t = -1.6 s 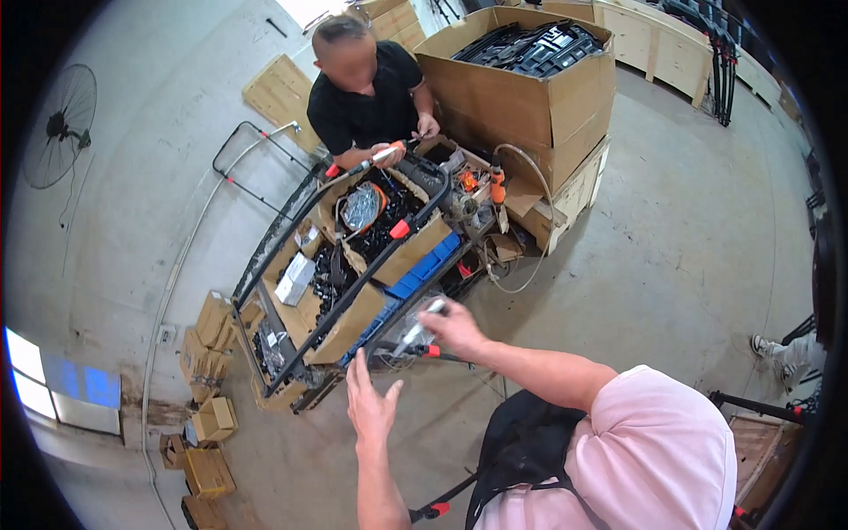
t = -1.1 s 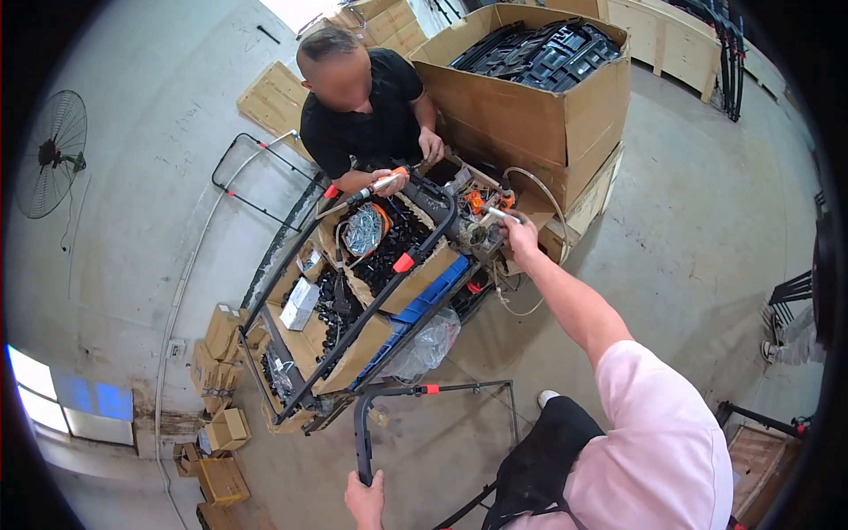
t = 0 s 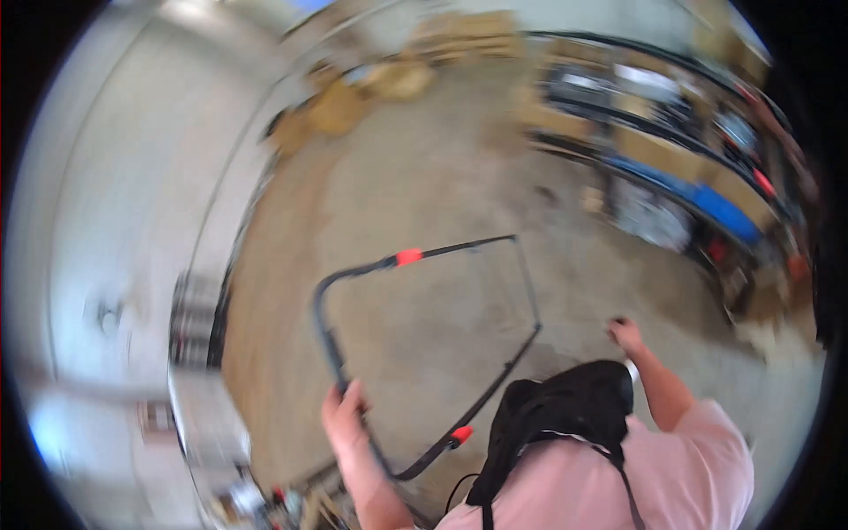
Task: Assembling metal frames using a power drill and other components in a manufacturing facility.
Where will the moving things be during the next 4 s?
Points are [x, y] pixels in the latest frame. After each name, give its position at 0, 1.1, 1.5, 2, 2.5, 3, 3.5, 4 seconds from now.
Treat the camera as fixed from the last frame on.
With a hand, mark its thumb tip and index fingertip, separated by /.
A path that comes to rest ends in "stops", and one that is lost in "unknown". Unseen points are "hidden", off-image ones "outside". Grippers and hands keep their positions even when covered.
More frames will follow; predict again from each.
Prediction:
black tubular handle frame with red clips: [424, 347] [264, 398] [238, 393] [226, 383] [217, 419] [207, 454] [219, 480] [218, 502]
left hand: [358, 379]/[357, 384] [248, 390]/[251, 397] [224, 381]/[223, 382] [301, 431]/[307, 432] [315, 437]/[318, 434] [273, 501]/[278, 502] [295, 496]/[299, 497] [287, 526]/[287, 524]
right hand: [612, 324]/[611, 328] [241, 351]/[224, 353] [227, 363]/[223, 364] [212, 359]/[209, 353] [203, 402]/[201, 397] [195, 439]/[193, 435] [208, 473]/[207, 469] [206, 491]/[205, 487]

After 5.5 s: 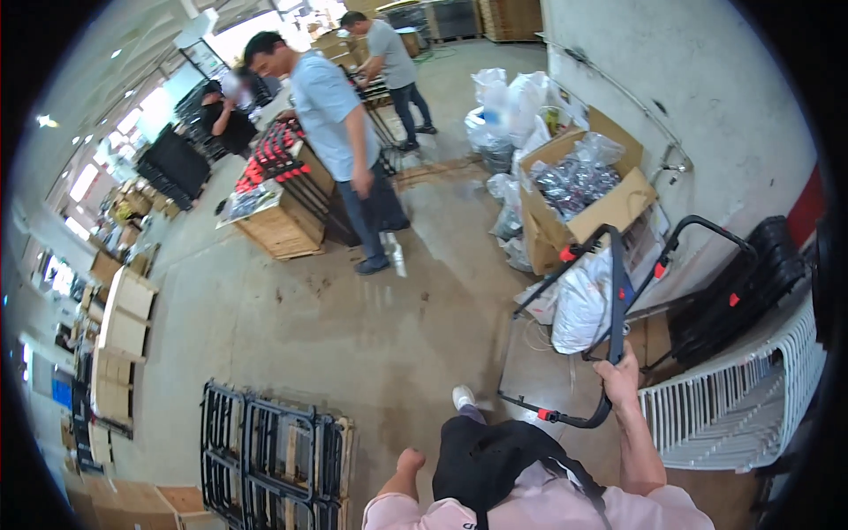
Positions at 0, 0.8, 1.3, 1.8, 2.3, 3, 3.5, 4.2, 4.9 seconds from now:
black tubular handle frame with red clips: [567, 331] [558, 219] [569, 208] [565, 207] [555, 212] hidden hidden hidden hidden
left hand: [423, 455]/[420, 455] [426, 365]/[428, 367] [472, 427]/[473, 428] [475, 426]/[474, 426] [487, 446]/[485, 447] [497, 523]/[496, 520] outside outside outside
right hand: [599, 366]/[607, 351] [600, 226]/[603, 216] [597, 202]/[599, 191] [593, 193]/[601, 190] [567, 228]/[563, 220] [519, 379]/[517, 378] [414, 482]/[418, 479] outside outside

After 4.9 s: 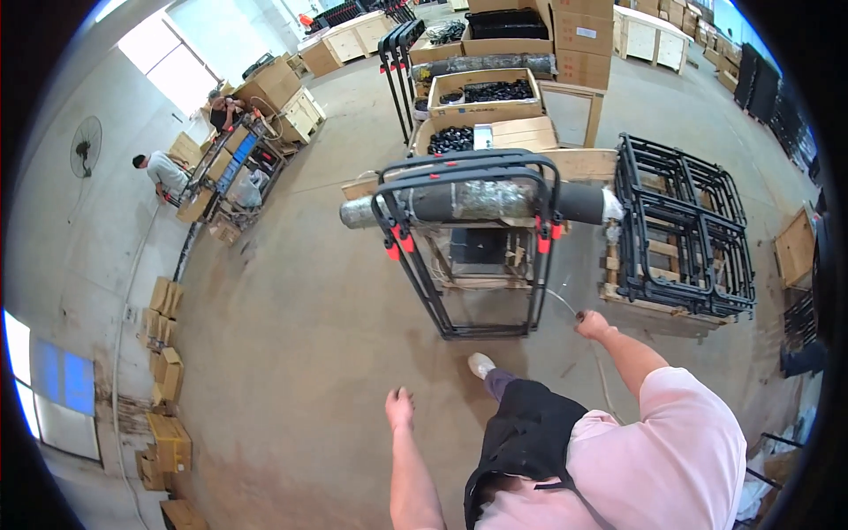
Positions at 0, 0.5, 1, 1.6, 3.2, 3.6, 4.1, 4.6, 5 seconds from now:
black tubular handle frame with red clips: [470, 258] [474, 260] [479, 309] [372, 278] [375, 137] [386, 131] [448, 100] [469, 115] [471, 143]
left hand: [399, 391]/[400, 391] [402, 265]/[389, 260] [382, 298]/[379, 290] [326, 281]/[334, 278] [336, 161]/[335, 168] [359, 138]/[356, 145] [400, 81]/[403, 93] [417, 82]/[420, 98] [412, 80]/[416, 95]
right hand: [573, 328]/[575, 319] [539, 278]/[545, 273] [547, 318]/[562, 319] [411, 299]/[414, 300] [371, 87]/[380, 95] [369, 77]/[376, 85] [470, 43]/[483, 50] [503, 74]/[514, 86] [502, 86]/[512, 99]

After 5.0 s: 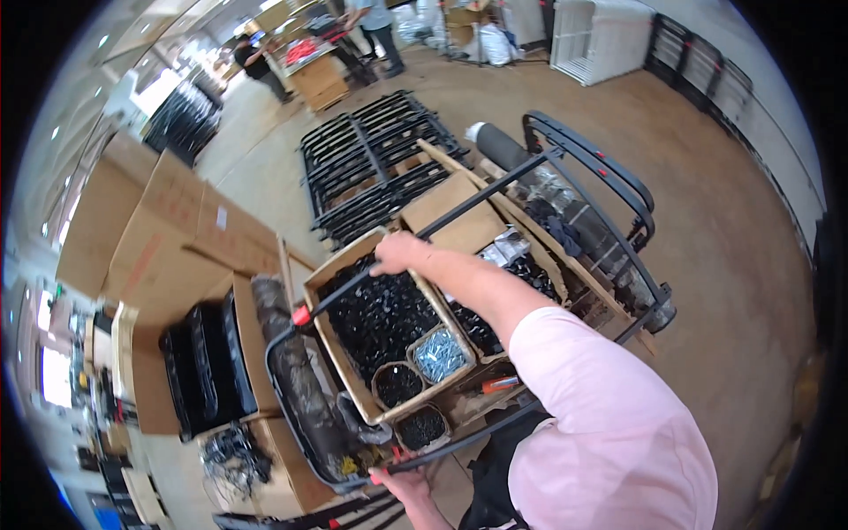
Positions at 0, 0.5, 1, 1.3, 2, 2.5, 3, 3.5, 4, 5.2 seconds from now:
black tubular handle frame with red clips: [457, 318] [458, 331] [449, 331] [454, 328] [463, 328] [475, 327] [493, 322] [481, 319] [477, 321] [473, 312]
black pneumatic drill with air hose: hidden [571, 352] [571, 352] [571, 352] [559, 349] [615, 367] [674, 293] [663, 286] [661, 294] [563, 162]
left hand: [368, 473]/[394, 456] [366, 469]/[392, 453] [371, 449]/[383, 450] [370, 458]/[389, 451] [479, 452]/[478, 453] [592, 345]/[589, 342] [674, 272]/[675, 276] [668, 274]/[668, 278] [667, 285]/[668, 286] [560, 144]/[566, 148]
right hand: [372, 277]/[386, 264] [523, 251]/[524, 236] [600, 262]/[607, 259] [609, 304]/[611, 297] [558, 346]/[564, 339] [619, 379]/[625, 372] [673, 312]/[676, 317] [663, 305]/[667, 314] [659, 314]/[665, 322] [568, 180]/[582, 192]

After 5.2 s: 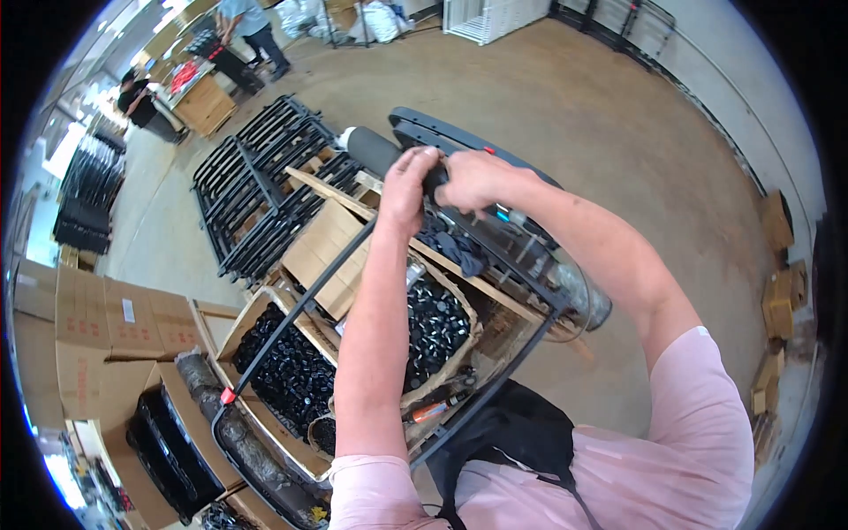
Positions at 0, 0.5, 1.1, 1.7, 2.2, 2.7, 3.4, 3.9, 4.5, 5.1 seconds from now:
black tubular handle frame with red clips: [384, 358] [384, 358] [384, 358] [384, 358] [367, 375] stops
black pneumatic drill with air hose: [436, 178] [397, 140] [399, 147] [397, 147] [375, 168] [286, 429] [274, 429] [269, 426] stops
left hand: [429, 151]/[440, 153] [387, 120]/[397, 123] [391, 127]/[401, 130] [388, 137]/[383, 141] [351, 327]/[363, 323] [278, 422]/[299, 417] [268, 421]/[282, 423] [269, 418]/[281, 417] [264, 416]/[272, 420] [264, 416]/[270, 421]
right hand: [446, 200]/[468, 209] [404, 159]/[418, 165] [407, 165]/[424, 172] [406, 169]/[414, 172] [364, 174]/[377, 174] [320, 443]/[283, 419] [298, 442]/[271, 419] [295, 441]/[270, 418] [292, 435]/[265, 409] [293, 438]/[279, 427]

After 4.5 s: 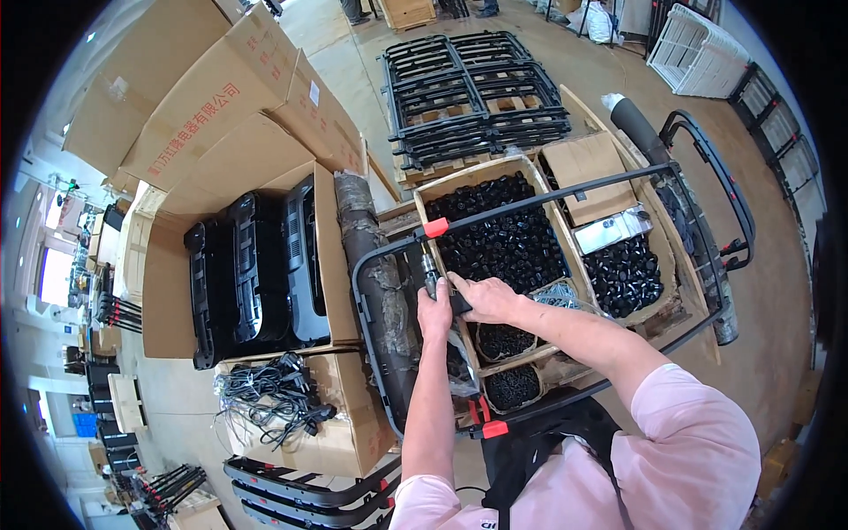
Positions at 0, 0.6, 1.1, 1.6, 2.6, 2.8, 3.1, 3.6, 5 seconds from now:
black pneumatic drill with air hose: [443, 288] [439, 287] [440, 293] [458, 288] [461, 287] [460, 285] [459, 283] [445, 286] [520, 460]
left hand: [441, 280]/[433, 291] [439, 280]/[425, 292] [444, 284]/[431, 300] [463, 279]/[443, 293] [466, 274]/[439, 288] [465, 272]/[436, 286] [465, 271]/[435, 284] [454, 273]/[427, 286] [527, 456]/[520, 456]
right hand: [465, 315]/[453, 271] [465, 318]/[458, 298] [467, 325]/[460, 303] [483, 322]/[477, 289] [483, 318]/[478, 282] [482, 316]/[477, 278] [481, 314]/[477, 278] [471, 310]/[464, 293] [549, 477]/[540, 460]

